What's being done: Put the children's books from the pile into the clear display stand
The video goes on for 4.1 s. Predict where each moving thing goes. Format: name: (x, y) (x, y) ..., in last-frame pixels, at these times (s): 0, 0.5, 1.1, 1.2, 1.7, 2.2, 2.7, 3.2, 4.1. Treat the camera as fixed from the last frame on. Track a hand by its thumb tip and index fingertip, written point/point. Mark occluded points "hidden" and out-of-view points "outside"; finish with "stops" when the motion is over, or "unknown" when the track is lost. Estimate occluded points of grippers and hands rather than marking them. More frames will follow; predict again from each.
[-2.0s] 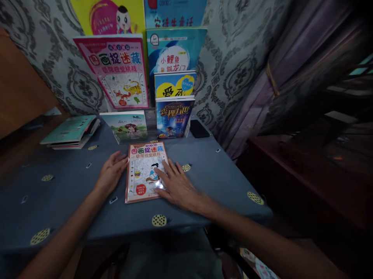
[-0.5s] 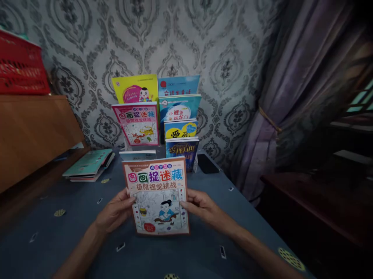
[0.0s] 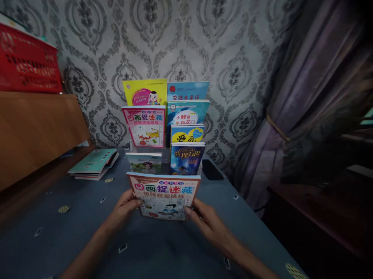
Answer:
orange-bordered picture puzzle book: (164, 199) (164, 196) (155, 189) (154, 189) (151, 192) (147, 193) (141, 159) (140, 114) (146, 118)
left hand: (144, 201)/(149, 194) (136, 194)/(141, 195) (129, 188)/(132, 190) (127, 190)/(130, 191) (128, 194)/(128, 194) (123, 194)/(125, 193) (114, 162)/(117, 159) (115, 121)/(115, 118) (126, 122)/(126, 121)
right hand: (184, 208)/(176, 203) (188, 197)/(181, 194) (179, 189)/(173, 190) (177, 190)/(171, 191) (175, 192)/(168, 193) (169, 196)/(164, 198) (166, 166)/(164, 169) (161, 121)/(160, 119) (162, 121)/(161, 119)

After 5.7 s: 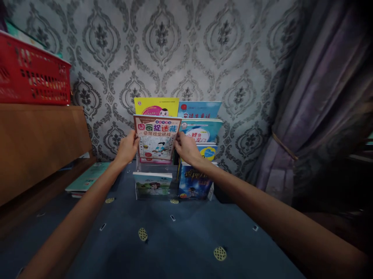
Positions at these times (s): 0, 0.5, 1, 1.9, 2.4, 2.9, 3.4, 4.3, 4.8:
right hand: (175, 141)/(172, 138) (178, 137)/(176, 124) (176, 141)/(172, 135) (171, 146)/(167, 136) (169, 146)/(166, 135) (167, 148)/(165, 137) (167, 149)/(165, 137) (168, 150)/(165, 139) (167, 151)/(164, 143)

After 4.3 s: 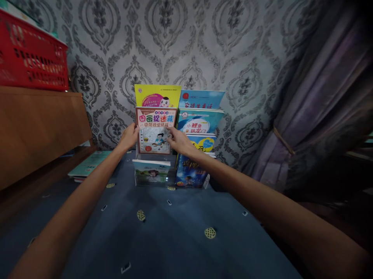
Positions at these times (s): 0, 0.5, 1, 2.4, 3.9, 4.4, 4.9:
teal Journey to the West book: (90, 164) (90, 164) (90, 164) (90, 164) (93, 171) (91, 179) (88, 169)
left hand: (138, 127)/(139, 130) (138, 127)/(139, 130) (138, 127)/(139, 131) (127, 149)/(130, 148) (104, 182)/(104, 175) (105, 182)/(107, 173) (104, 167)/(106, 164)
right hand: (168, 139)/(165, 128) (167, 140)/(164, 132) (168, 141)/(165, 133) (169, 153)/(164, 146) (168, 213)/(160, 217) stops

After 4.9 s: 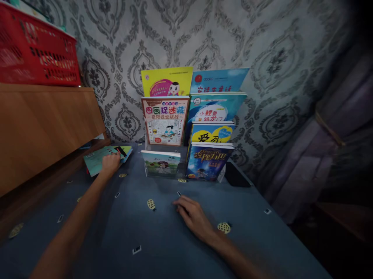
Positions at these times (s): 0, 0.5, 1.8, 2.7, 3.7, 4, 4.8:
teal Journey to the West book: (101, 160) (100, 169) (138, 207) (198, 226) (229, 230) (228, 227) (229, 230)
left hand: (116, 159)/(117, 156) (117, 166)/(116, 160) (121, 191)/(116, 190) (162, 207)/(161, 206) (183, 212)/(183, 207) (184, 214)/(182, 209) (194, 236)/(192, 220)
right hand: (178, 204)/(171, 208) (178, 205)/(171, 209) (178, 204)/(171, 201) (175, 214)/(169, 206) (184, 217)/(177, 199) (198, 224)/(192, 201) (222, 225)/(213, 208)

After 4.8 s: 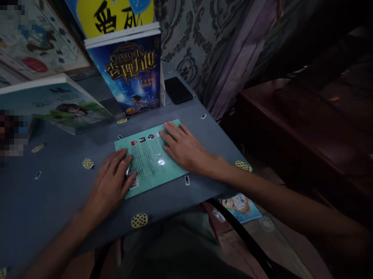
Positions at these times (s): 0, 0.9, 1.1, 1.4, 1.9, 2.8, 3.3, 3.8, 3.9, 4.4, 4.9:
teal Journey to the West book: (153, 157) (156, 155) (150, 164) (142, 170) (144, 169) (136, 166) (134, 166) (139, 164) stops
left hand: (134, 173)/(133, 158) (123, 173)/(129, 156) (120, 150)/(125, 144) (124, 153)/(128, 143) (123, 154)/(115, 134) (124, 148)/(126, 135) (168, 155)/(155, 146) (166, 148)/(160, 147) (165, 148)/(159, 147) stops
right hand: (162, 148)/(155, 136) (177, 146)/(178, 137) (182, 175)/(183, 173) (151, 185)/(153, 187) (129, 144)/(123, 135) (126, 224)/(121, 187) (167, 106)/(163, 117) (171, 104)/(165, 116) (171, 103)/(165, 115) (173, 102)/(166, 115) (176, 101)/(168, 114)

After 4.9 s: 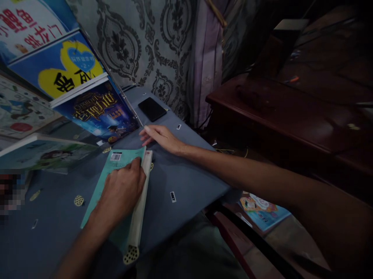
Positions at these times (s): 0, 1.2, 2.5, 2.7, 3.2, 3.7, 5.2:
teal Journey to the West book: (118, 194) (118, 191) (111, 204) (113, 201) (121, 192) (126, 209) (102, 205)
left hand: (140, 168)/(139, 166) (136, 230)/(139, 213) (135, 238)/(139, 216) (134, 238)/(139, 215) (108, 219)/(113, 199) (110, 235)/(107, 207) (56, 154)/(80, 158)
right hand: (141, 125)/(140, 136) (134, 166)/(132, 162) (139, 237)/(139, 238) (133, 205)/(126, 200) (130, 167)/(126, 156) (135, 190)/(130, 170) (113, 224)/(123, 221)

